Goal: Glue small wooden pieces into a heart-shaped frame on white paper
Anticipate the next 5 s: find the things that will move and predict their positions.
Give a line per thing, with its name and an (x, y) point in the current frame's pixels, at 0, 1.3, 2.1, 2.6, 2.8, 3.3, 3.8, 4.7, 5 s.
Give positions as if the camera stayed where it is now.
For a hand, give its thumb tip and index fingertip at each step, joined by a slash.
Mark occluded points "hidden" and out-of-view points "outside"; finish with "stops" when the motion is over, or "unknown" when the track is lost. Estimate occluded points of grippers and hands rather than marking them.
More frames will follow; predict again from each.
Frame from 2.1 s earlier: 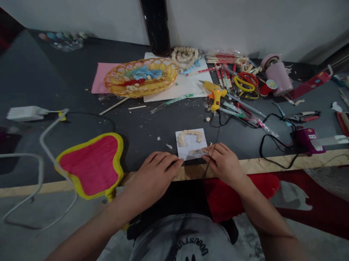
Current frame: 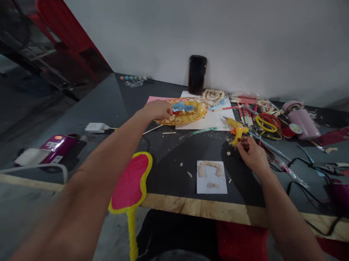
yellow hot glue gun: (238, 129) (239, 129) (237, 130) (237, 130) (237, 130) (242, 131) (238, 128) (258, 142) (247, 148)
small wooden piece: hidden hidden hidden hidden hidden (202, 174) (194, 175) (214, 143) (209, 141)
left hand: (170, 117)/(171, 117) (193, 174)/(197, 171) (191, 192)/(197, 190) (184, 188)/(195, 186) (199, 187)/(204, 178) (207, 178)/(202, 172) (197, 181)/(191, 172) (218, 147)/(212, 143) (213, 143)/(207, 140)
right hand: (237, 144)/(240, 141) (234, 141)/(241, 137) (203, 176)/(208, 173) (209, 178)/(210, 177) (210, 183)/(209, 180) (241, 143)/(244, 140) (238, 132)/(245, 128) (255, 153)/(253, 146) (250, 157)/(238, 157)

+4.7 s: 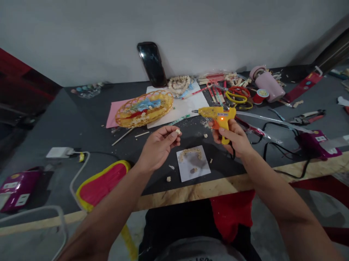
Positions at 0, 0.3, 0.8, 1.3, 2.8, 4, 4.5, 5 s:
yellow hot glue gun: (220, 117) (210, 126) (207, 129) (208, 130) (209, 130) (205, 103) stops
small wooden piece: (178, 131) (175, 130) (174, 131) (174, 131) (174, 131) (174, 163) (185, 169) (183, 172)
left hand: (181, 134)/(178, 131) (177, 131)/(176, 130) (176, 132)/(174, 132) (175, 131)/(175, 131) (175, 132)/(175, 131) (176, 166)/(175, 161) (187, 174)/(182, 168) (182, 176)/(181, 171)
right hand: (218, 129)/(219, 122) (213, 134)/(206, 137) (210, 138)/(205, 142) (210, 140)/(205, 146) (208, 139)/(206, 146) (214, 109)/(213, 108) (189, 175)/(192, 174) (186, 176)/(185, 175)

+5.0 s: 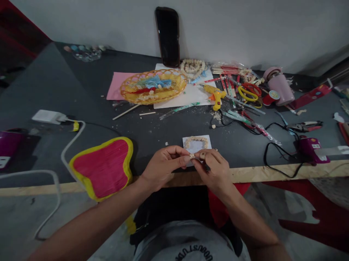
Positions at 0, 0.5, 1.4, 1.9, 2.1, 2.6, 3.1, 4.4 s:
left hand: (193, 159)/(190, 156) (182, 151)/(186, 145) (183, 144)/(191, 145) (184, 144)/(191, 146) (184, 144)/(190, 146) (184, 143)/(190, 146) (183, 145)/(189, 146) (184, 164)/(188, 151)
right hand: (194, 160)/(193, 159) (198, 156)/(198, 156) (192, 152)/(194, 153) (192, 152)/(193, 152) (192, 152)/(193, 152) (191, 152)/(193, 152) (191, 151)/(193, 152) (198, 141)/(192, 138)

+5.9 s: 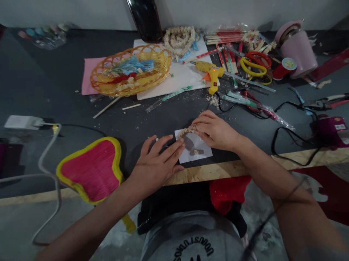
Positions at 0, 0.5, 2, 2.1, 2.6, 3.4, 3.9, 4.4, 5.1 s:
left hand: (182, 163)/(185, 148) (183, 164)/(185, 149) (177, 158)/(184, 143) (176, 156)/(183, 142) (170, 154)/(177, 139) (158, 161)/(165, 147) (182, 145)/(185, 130) (183, 143)/(186, 130) (181, 148)/(185, 134)
right hand: (195, 131)/(191, 133) (187, 123)/(182, 126) unknown

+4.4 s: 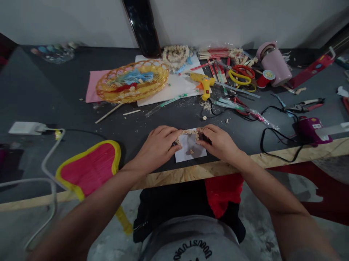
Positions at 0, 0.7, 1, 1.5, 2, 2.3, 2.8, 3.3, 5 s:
red cloth: (224, 194) (224, 194) (224, 194) (224, 194) (243, 191) (253, 190) (270, 151) (264, 154) (266, 142)
left hand: (179, 145)/(183, 133) (178, 149)/(181, 136) (180, 151)/(185, 139) (188, 147)/(192, 135) (190, 149)/(196, 133) (185, 156)/(192, 138) (160, 171)/(165, 151) (154, 165)/(159, 147) (161, 123)/(164, 123)
right hand: (198, 141)/(197, 136) (200, 144)/(198, 136) (201, 141)/(195, 136) (250, 158)/(241, 153) unknown

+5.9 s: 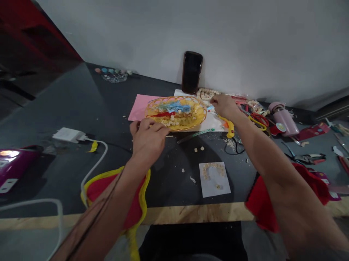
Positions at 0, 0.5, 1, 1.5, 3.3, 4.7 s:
yellow woven basket with yarn: (176, 114) (176, 114) (176, 114) (175, 116) (181, 114) (189, 122)
left hand: (165, 130)/(170, 132) (162, 129)/(167, 127) (162, 131)/(168, 132) (162, 133)/(166, 134) (170, 116)/(170, 105) (212, 180)/(206, 174)

